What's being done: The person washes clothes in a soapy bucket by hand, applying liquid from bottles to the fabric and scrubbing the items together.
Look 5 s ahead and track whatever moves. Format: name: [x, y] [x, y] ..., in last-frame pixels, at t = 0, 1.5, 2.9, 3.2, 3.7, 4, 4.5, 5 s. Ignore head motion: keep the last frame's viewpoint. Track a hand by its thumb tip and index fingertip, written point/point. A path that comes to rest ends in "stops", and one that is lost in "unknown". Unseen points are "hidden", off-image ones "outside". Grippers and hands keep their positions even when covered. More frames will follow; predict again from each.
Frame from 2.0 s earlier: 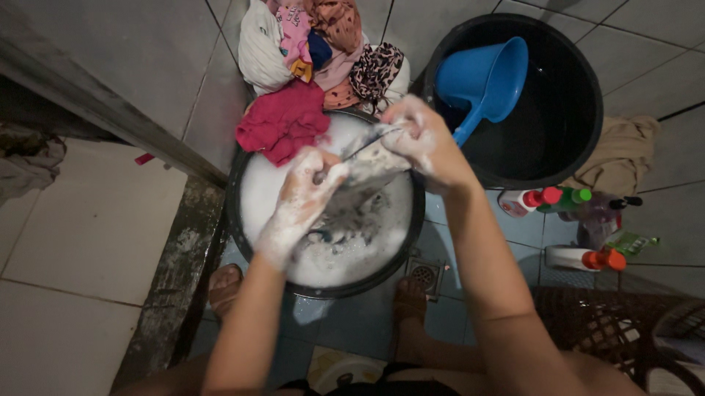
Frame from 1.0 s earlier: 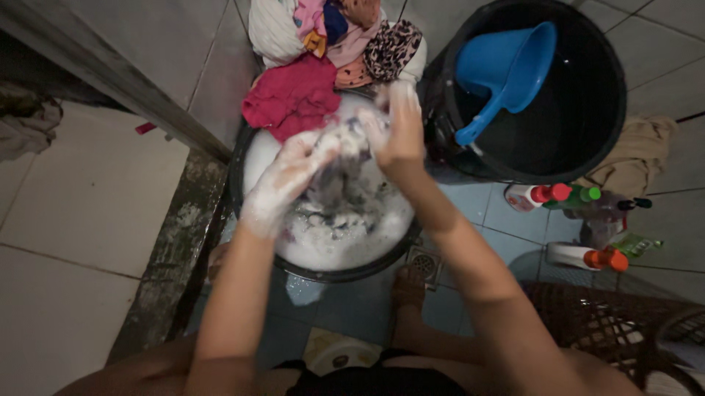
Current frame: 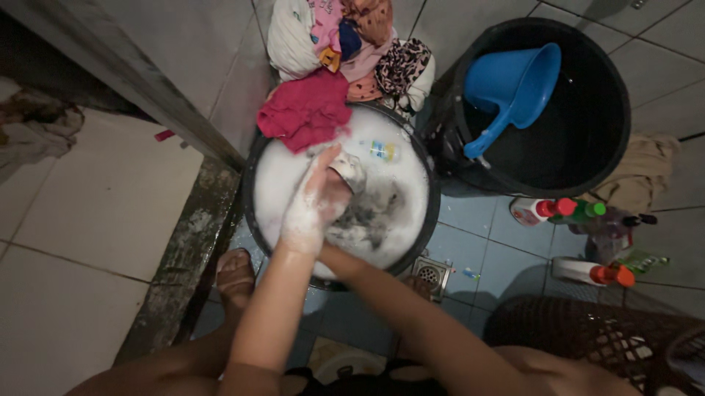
white and blue-grey patterned garment: [355, 192] [372, 187] [367, 190] [381, 163] [377, 156] [390, 159] [378, 161] [363, 164]
purple bottle with pink cap: hidden [431, 103] [390, 217] stops
left hand: [329, 150]/[335, 151] [337, 137]/[379, 131] [374, 167]/[396, 159] [320, 117]/[340, 109] [359, 125]/[376, 130] [399, 155]/[412, 152] [340, 133]/[351, 112] [379, 139]/[392, 129]
right hand: [302, 200]/[312, 190] [435, 108]/[445, 63] [398, 149]/[379, 104] [402, 130]/[402, 124] [389, 131]/[376, 136] [418, 75]/[409, 111] [461, 90]/[455, 77] [387, 121]/[385, 129]

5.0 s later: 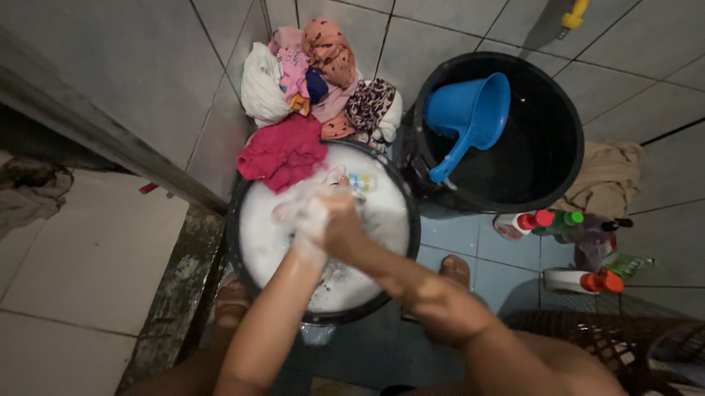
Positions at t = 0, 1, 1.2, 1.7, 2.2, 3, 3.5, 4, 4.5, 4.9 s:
white and blue-grey patterned garment: [322, 204] [340, 205] [315, 203] [320, 216] [347, 189] [331, 188] [355, 192] [312, 178] [320, 204] [349, 188]
left hand: [337, 178]/[349, 168] [315, 201]/[333, 190] [295, 185]/[304, 161] [329, 198]/[341, 178] [307, 182]/[332, 163] [299, 168]/[317, 149] [342, 188]/[365, 175] [287, 153]/[297, 139] [347, 188]/[357, 184] [331, 172]/[346, 161]
right hand: [335, 163]/[336, 170] [418, 118]/[402, 128] [336, 203]/[346, 188] [320, 170]/[327, 172] [407, 96]/[398, 114] [356, 192]/[349, 174] [369, 139]/[365, 135] [348, 198]/[338, 171] [328, 188]/[333, 177] [389, 110]/[384, 132]

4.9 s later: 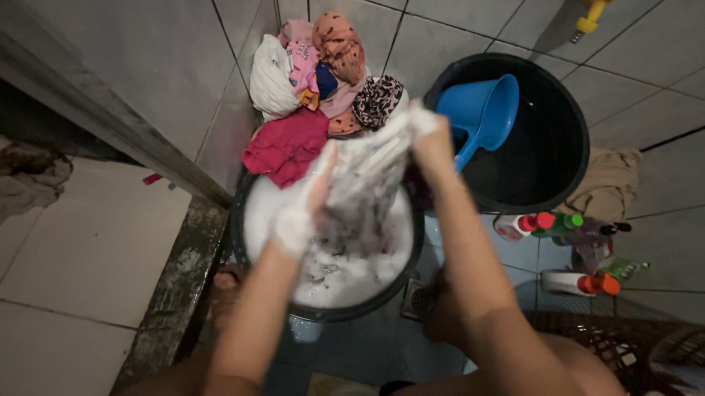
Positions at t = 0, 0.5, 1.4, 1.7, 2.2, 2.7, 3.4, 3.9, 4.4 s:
white and blue-grey patterned garment: [363, 181] [337, 184] [365, 195] [361, 173] [358, 172] [390, 205] [336, 201] [345, 210] [362, 199]
left hand: [348, 165]/[363, 154] [302, 149]/[320, 142] [346, 166]/[372, 168] [319, 176]/[354, 164] [325, 146]/[344, 134] [382, 206]/[400, 196] [304, 154]/[329, 166] [352, 179]/[374, 181] [359, 170]/[382, 177]
right hand: [406, 105]/[399, 127] [371, 210]/[359, 193] [394, 123]/[401, 132] [410, 123]/[401, 127] [401, 178]/[390, 173] [397, 131]/[396, 132] [368, 214]/[356, 183] [326, 227]/[329, 211] [376, 158]/[375, 146]

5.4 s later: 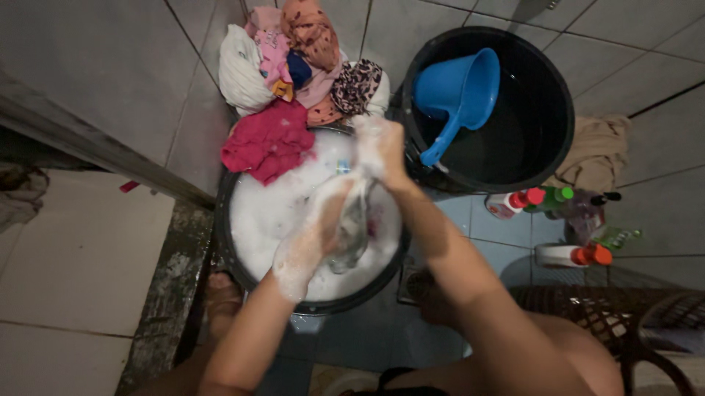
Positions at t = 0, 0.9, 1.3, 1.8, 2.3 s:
white and blue-grey patterned garment: [352, 209] [339, 153] [321, 187] [314, 200] [341, 183]
left hand: [344, 194]/[358, 188] [253, 148]/[286, 135] [280, 168]/[293, 162] [333, 183]/[343, 181] [330, 188]/[334, 168]
right hand: [350, 135]/[355, 146] [465, 79]/[463, 71] [342, 193]/[339, 155] [296, 200]/[310, 192] [367, 118]/[366, 132]

